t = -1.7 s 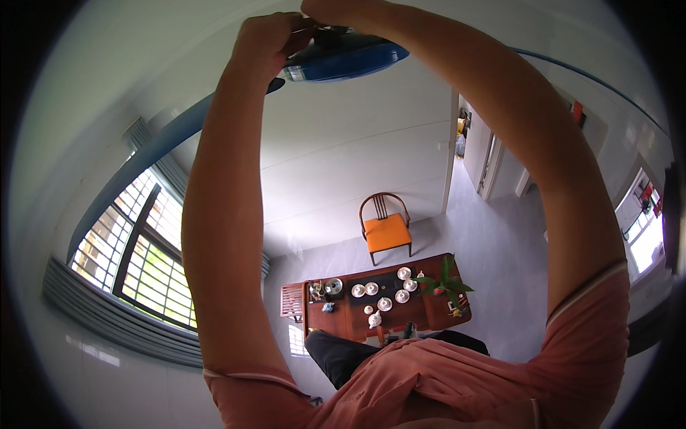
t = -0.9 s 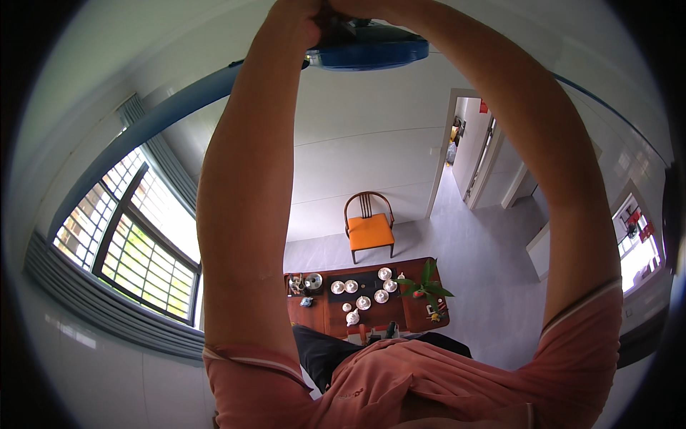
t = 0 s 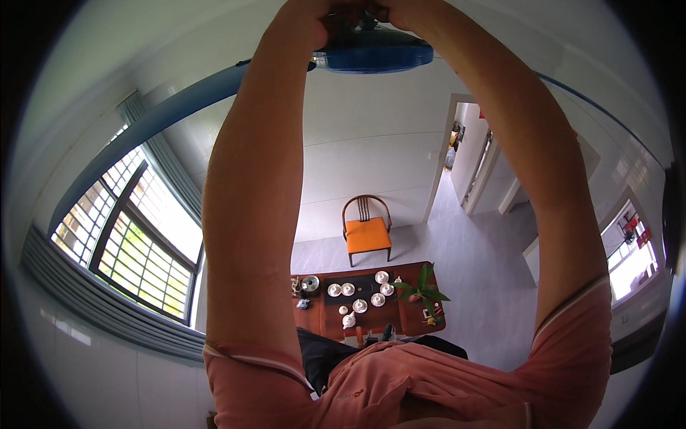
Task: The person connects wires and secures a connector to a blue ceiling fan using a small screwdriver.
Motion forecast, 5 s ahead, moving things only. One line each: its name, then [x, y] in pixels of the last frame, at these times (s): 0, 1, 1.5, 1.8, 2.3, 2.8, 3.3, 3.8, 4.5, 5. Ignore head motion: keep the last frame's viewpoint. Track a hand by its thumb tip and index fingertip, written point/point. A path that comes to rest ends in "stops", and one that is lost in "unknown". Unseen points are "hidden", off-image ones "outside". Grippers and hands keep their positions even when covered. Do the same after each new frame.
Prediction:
left hand: [336, 2]/[344, 3] outside/[351, 3] [336, 4]/[342, 6] [336, 0]/[341, 5] [331, 17]/[326, 23] outside/[342, 15] [331, 13]/[337, 17] [334, 7]/[336, 11] [336, 12]/[334, 15] [335, 16]/[337, 17]
right hand: outside outside outside/[359, 5] outside outside outside outside outside outside/[361, 3] outside

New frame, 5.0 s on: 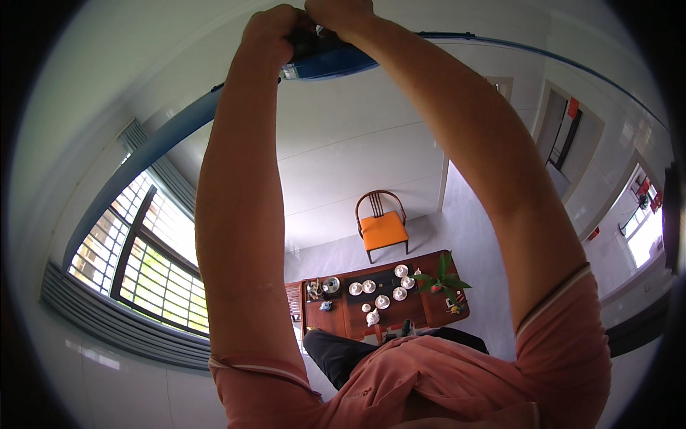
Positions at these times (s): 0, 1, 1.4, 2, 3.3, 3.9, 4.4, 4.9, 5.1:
black fan capacitor with wire leads: [302, 42] [293, 42] [304, 41] [316, 35] [323, 17] [323, 22] [322, 25] [323, 18] [319, 20]
left hand: [301, 20]/[304, 20] [294, 12]/[294, 16] [292, 26]/[289, 32] [302, 14]/[300, 12] outside [315, 1]/[321, 0] [315, 7]/[312, 9] [312, 22]/[309, 22] [297, 15]/[307, 16]
right hand: outside [315, 1]/[308, 9] outside [313, 8]/[321, 2] [312, 2]/[319, 6] outside [313, 10]/outside outside/[323, 4] [312, 5]/[321, 12]

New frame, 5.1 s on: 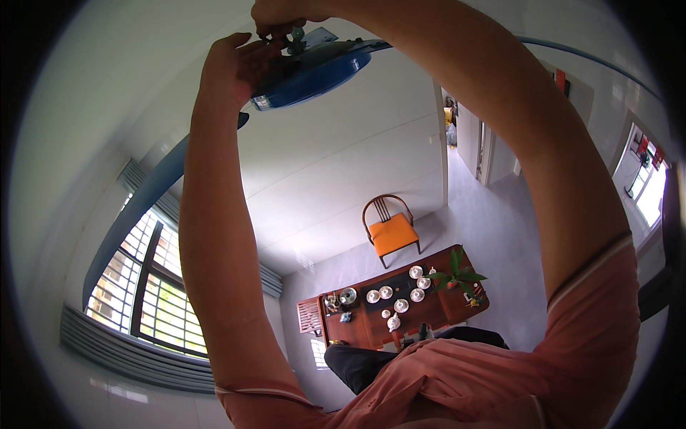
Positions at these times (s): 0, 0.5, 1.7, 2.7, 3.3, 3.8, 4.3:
left hand: [256, 38]/[268, 37] [261, 29]/[270, 25] [253, 30]/[262, 29] [252, 22]/[267, 22] [258, 29]/[261, 34] [258, 35]/[264, 38] [254, 47]/[259, 48]
right hand: [269, 26]/[279, 31] [266, 8]/[273, 21] [283, 16]/[297, 19] [274, 9]/[285, 3] [281, 16]/[288, 13] [290, 17]/[294, 12] [283, 25]/[288, 24]

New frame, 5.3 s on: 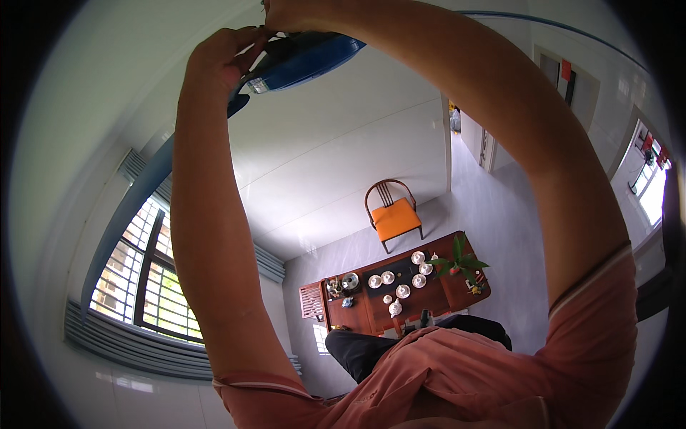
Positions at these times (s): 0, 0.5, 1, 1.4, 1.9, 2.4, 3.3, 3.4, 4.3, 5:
black fan capacitor with wire leads: [279, 46] [280, 50] [274, 56] [270, 61] [268, 57] [267, 58] [267, 55] [266, 56] [255, 60] [264, 54]
left hand: [253, 32]/[257, 28] [249, 42]/[250, 44] [248, 34]/[245, 30] [243, 42]/[239, 54] [239, 54]/[230, 56] [245, 45]/[252, 52] [251, 32]/[252, 44] [251, 33]/[252, 44] [228, 36]/[230, 38] [209, 71]/[208, 67]
right hand: [266, 17]/[278, 11] [271, 24]/[266, 31] [265, 25]/[260, 21] [259, 30]/[255, 30] [261, 21]/[254, 21] [267, 21]/[264, 19] [257, 30]/[253, 28] [257, 31]/[253, 28] [260, 27]/[257, 27] [266, 18]/[266, 18]

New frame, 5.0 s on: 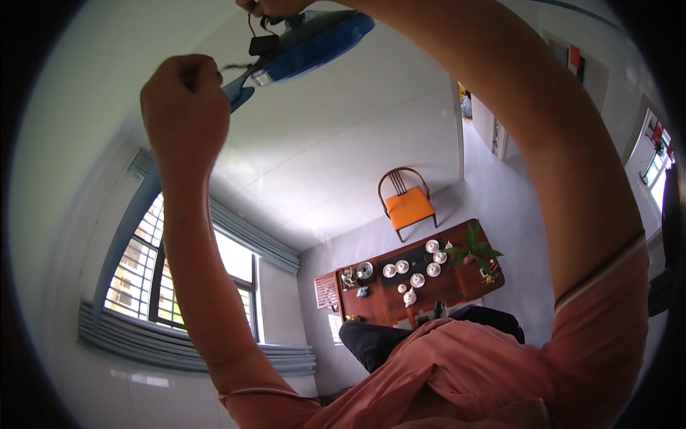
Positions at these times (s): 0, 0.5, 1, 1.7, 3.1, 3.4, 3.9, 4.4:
black fan capacitor with wire leads: [264, 45] [262, 44] [262, 38] hidden [246, 47] [242, 50] [249, 54] [234, 50]
left hand: [205, 66]/[205, 62] [242, 26]/[239, 36] [244, 22]/[249, 24] [251, 31]/[254, 29] [225, 35]/[224, 44] [241, 31]/[236, 43] [253, 34]/[257, 35] [240, 21]/[242, 25]
right hand: [263, 10]/[263, 10] [258, 23]/[267, 14] [258, 5]/outside [265, 10]/[272, 6] outside outside outside outside

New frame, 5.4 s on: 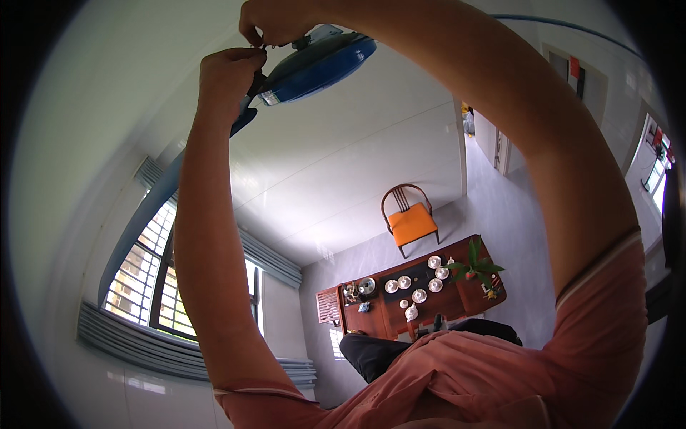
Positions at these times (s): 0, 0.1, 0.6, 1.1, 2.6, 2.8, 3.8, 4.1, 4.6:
black fan capacitor with wire leads: [256, 83] [254, 84] [259, 75] [273, 67] hidden hidden hidden [245, 62] [238, 66]
left hand: [264, 56]/[263, 54] [262, 56]/[261, 57] [257, 53]/[263, 59] [248, 58]/[254, 58] [432, 306]/[441, 306] [434, 307]/[441, 311] [243, 26]/[238, 29] [253, 50]/[247, 54] [244, 60]/[247, 54]
right hand: [267, 37]/[264, 40] [265, 40]/[259, 44] [266, 43]/[265, 38] [274, 17]/[274, 17] [440, 308]/[438, 304] [438, 305]/[434, 302] [352, 52]/[329, 59] outside/[269, 3] [266, 32]/[255, 33]

